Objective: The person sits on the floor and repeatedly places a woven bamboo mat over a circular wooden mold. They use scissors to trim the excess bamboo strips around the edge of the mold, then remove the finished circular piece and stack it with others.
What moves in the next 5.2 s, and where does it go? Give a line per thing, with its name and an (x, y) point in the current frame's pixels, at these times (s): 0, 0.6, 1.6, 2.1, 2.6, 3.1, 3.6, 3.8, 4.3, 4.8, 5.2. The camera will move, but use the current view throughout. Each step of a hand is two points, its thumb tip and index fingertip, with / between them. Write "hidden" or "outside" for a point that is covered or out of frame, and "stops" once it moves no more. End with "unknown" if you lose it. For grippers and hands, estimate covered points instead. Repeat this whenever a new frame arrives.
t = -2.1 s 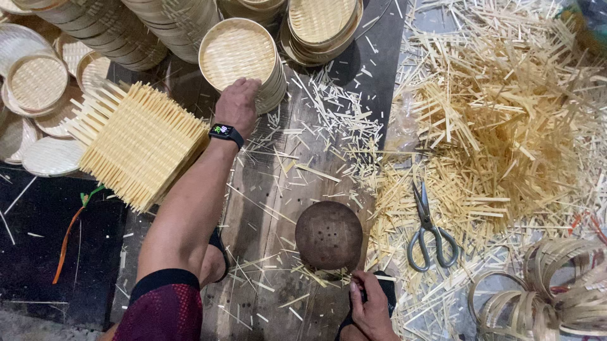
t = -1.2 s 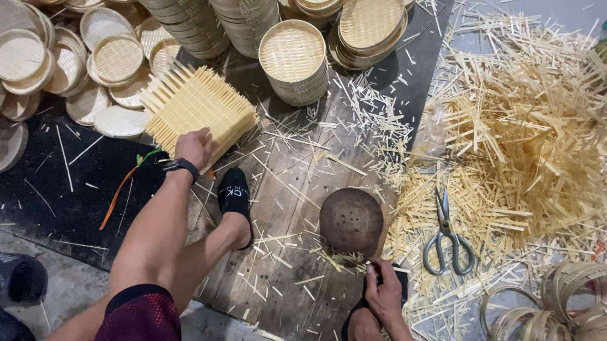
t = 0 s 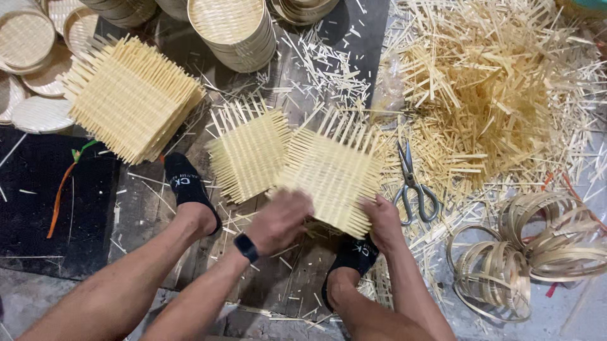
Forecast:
woven bamboo mat: (330, 175) (333, 179) (338, 180) (349, 167) (346, 175) (345, 173) (342, 169) (345, 165) stops
woven bamboo mat: (249, 153) (132, 83) (174, 113) stops
thin bamboo ring: hidden hidden hidden hidden hidden hidden hidden hidden (554, 280) (570, 304) (399, 250)
bundle of bamboo rings: (526, 251) (526, 251) (526, 251) (526, 251) (526, 251) (526, 251) (526, 251) (577, 255) (584, 250) (565, 241) (565, 241)
left hand: (300, 218)/(309, 199) (167, 139)/(166, 113) (241, 210)/(231, 201) (285, 197)/(275, 188) (312, 177)/(304, 170) (311, 175)/(307, 172) (313, 172)/(293, 158) (309, 165)/(277, 143) (285, 147)/(256, 137) (409, 198)/(412, 174) (364, 149)/(372, 176)
right hand: (362, 200)/(361, 188) (360, 202)/(363, 194) (370, 199)/(373, 195) (381, 189)/(383, 183) (373, 192)/(375, 186) (376, 190)/(378, 186) (469, 236)/(522, 244) (483, 260)/(533, 266) (568, 296)/(591, 312) (551, 248)/(549, 226) (390, 184)/(393, 177)

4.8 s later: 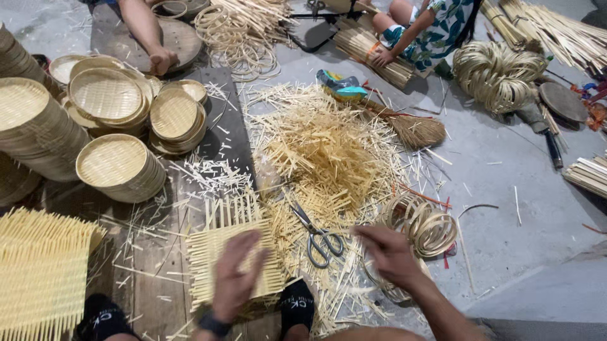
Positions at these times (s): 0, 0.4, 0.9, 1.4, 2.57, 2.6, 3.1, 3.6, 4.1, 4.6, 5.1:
woven bamboo mat: (234, 260) (234, 260) (234, 260) (234, 260) (234, 260) (234, 260) (220, 274) (217, 267) (224, 267) (225, 269) (228, 264)
thin bamboo ring: (389, 270) (272, 291) (242, 297) (206, 254) (227, 270) (227, 271) (223, 276) (219, 269) (227, 271) stops
left hand: (268, 253)/(263, 236) (220, 233)/(235, 249) (196, 234)/(206, 270) (153, 242)/(169, 246) (197, 275)/(192, 273) (196, 275)/(192, 273) (190, 286)/(185, 293) (190, 280)/(181, 281) (199, 281)/(192, 279) (199, 287)/(193, 285) (220, 250)/(216, 247)
right hand: (362, 242)/(355, 230) (243, 246)/(244, 241) (215, 253)/(214, 253) (227, 237)/(237, 235) (253, 258)/(258, 253) (253, 258)/(258, 253) (249, 265)/(257, 270) (244, 257)/(250, 254) (250, 257)/(255, 255) (252, 260)/(256, 258) (237, 295)/(240, 312)

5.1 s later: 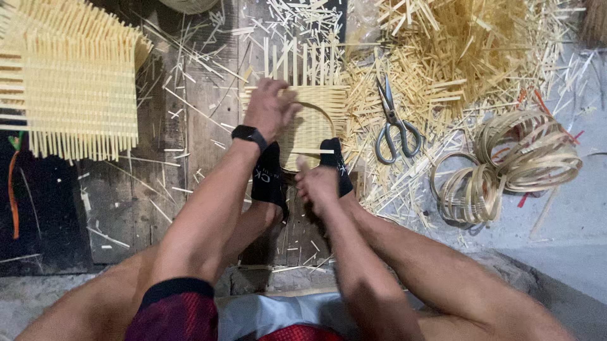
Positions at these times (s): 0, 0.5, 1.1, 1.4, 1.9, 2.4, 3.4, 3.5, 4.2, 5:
round dark wooden mold: hidden hidden hidden (302, 106) (287, 125) (300, 129) (310, 140) stops
woven bamboo mat: (302, 128) (310, 129) (299, 136) (309, 98) (293, 130) (304, 127) (314, 135) (314, 134) (314, 131) (318, 131)
thin bamboo ring: (302, 138) (307, 140) (297, 140) (305, 98) hidden hidden hidden hidden hidden hidden
metal scissors: (392, 119) (392, 119) (392, 119) (392, 119) (381, 122) (381, 155) (351, 133) stops
left hand: (296, 106)/(291, 100) (304, 103)/(305, 100) (296, 99)/(291, 105) (302, 106)/(297, 92) (288, 130)/(268, 105) (313, 156)/(316, 121) (308, 165)/(319, 119) (310, 164)/(320, 119) (308, 155)/(302, 113) (325, 158)/(315, 114)
right hand: (303, 162)/(303, 180) (311, 165)/(310, 178) (310, 108)/(305, 108) (421, 101)/(433, 121) (379, 155)/(395, 139) (369, 170)/(384, 172) (362, 146)/(375, 136) (360, 144)/(375, 135) (356, 149)/(374, 137) (357, 145)/(373, 140)

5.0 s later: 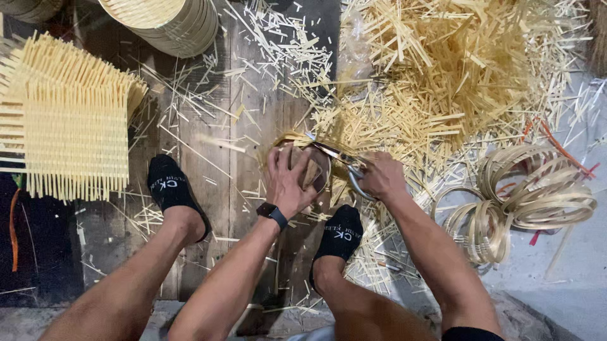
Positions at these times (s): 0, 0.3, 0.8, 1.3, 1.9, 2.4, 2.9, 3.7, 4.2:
metal scissors: (345, 160) (341, 159) (348, 166) (360, 173) (361, 172) (410, 196) (442, 134) (396, 152) (396, 152)
bunch of bamboo trimmings: hidden hidden hidden (362, 141) (362, 141) (395, 164) (475, 89) (402, 92) (402, 92)
left hand: (315, 189)/(304, 146) (315, 189)/(302, 147) (313, 188)/(311, 151) (312, 192)/(317, 153) (312, 203)/(328, 173) (319, 182)/(307, 149) (306, 186)/(295, 149) (306, 144)/(301, 142) (273, 173)/(271, 167)
right hand: (352, 174)/(370, 168) (353, 173)/(368, 166) (354, 176)/(372, 164) (362, 179)/(372, 171) (360, 174)/(369, 166) (394, 199)/(405, 207) (440, 141)/(449, 150) (324, 173)/(327, 174) (326, 180)/(325, 179)

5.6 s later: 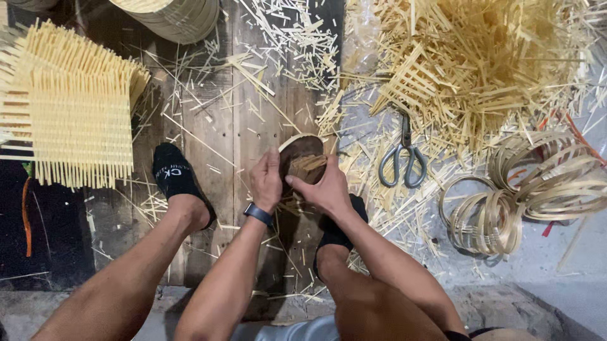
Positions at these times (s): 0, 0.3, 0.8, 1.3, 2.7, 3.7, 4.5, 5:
round dark wooden mold: (303, 163) (304, 162) (389, 167) (388, 175) (292, 156) hidden hidden hidden
woven bamboo mat: (292, 159) (292, 158) (270, 157) (238, 57) outside stops
woven bamboo mat: (81, 130) (81, 130) (81, 130) (81, 130) (81, 130) (294, 146) (284, 148) (293, 144)
thin bamboo ring: (292, 159) (292, 158) (270, 157) (238, 57) outside stops
bundle of bamboo rings: (520, 189) (520, 189) (520, 189) (520, 189) (520, 189) (520, 189) (520, 189) (540, 211)
left hand: (273, 152)/(277, 149) (270, 145)/(275, 141) (277, 158)/(263, 137) (225, 100)/(233, 83) (229, 136)/(221, 126) (269, 168)/(247, 142) (245, 150)/(227, 137) (215, 137)/(199, 129)
right hand: (290, 180)/(320, 156) (293, 180)/(316, 159) (374, 171)/(410, 155) (376, 177)/(409, 162) (315, 159)/(311, 160) (326, 157)/(330, 149) (456, 186)/(472, 183) (530, 209)/(552, 217)

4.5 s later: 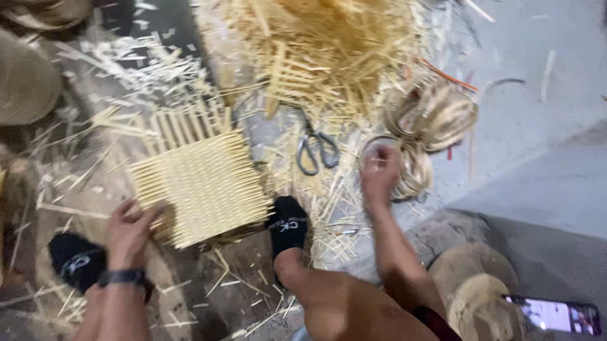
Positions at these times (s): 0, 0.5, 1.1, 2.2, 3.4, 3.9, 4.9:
bundle of bamboo rings: (422, 133) (432, 151) (435, 149) (403, 152) stops
thin bamboo ring: hidden hidden (428, 155) (246, 205) (220, 245) (219, 291) (182, 211)
left hand: (160, 207)/(136, 201) (121, 207)/(100, 206) (97, 218)/(84, 216) (196, 180)/(209, 191) (182, 207)/(198, 194) (126, 200)/(161, 248) (106, 177)/(121, 198)
right hand: (368, 157)/(378, 149) (433, 150)/(451, 149) (414, 182)/(414, 169) (260, 148)/(278, 167) (192, 213)/(184, 198) (170, 243)/(168, 238) (208, 147)/(208, 171)

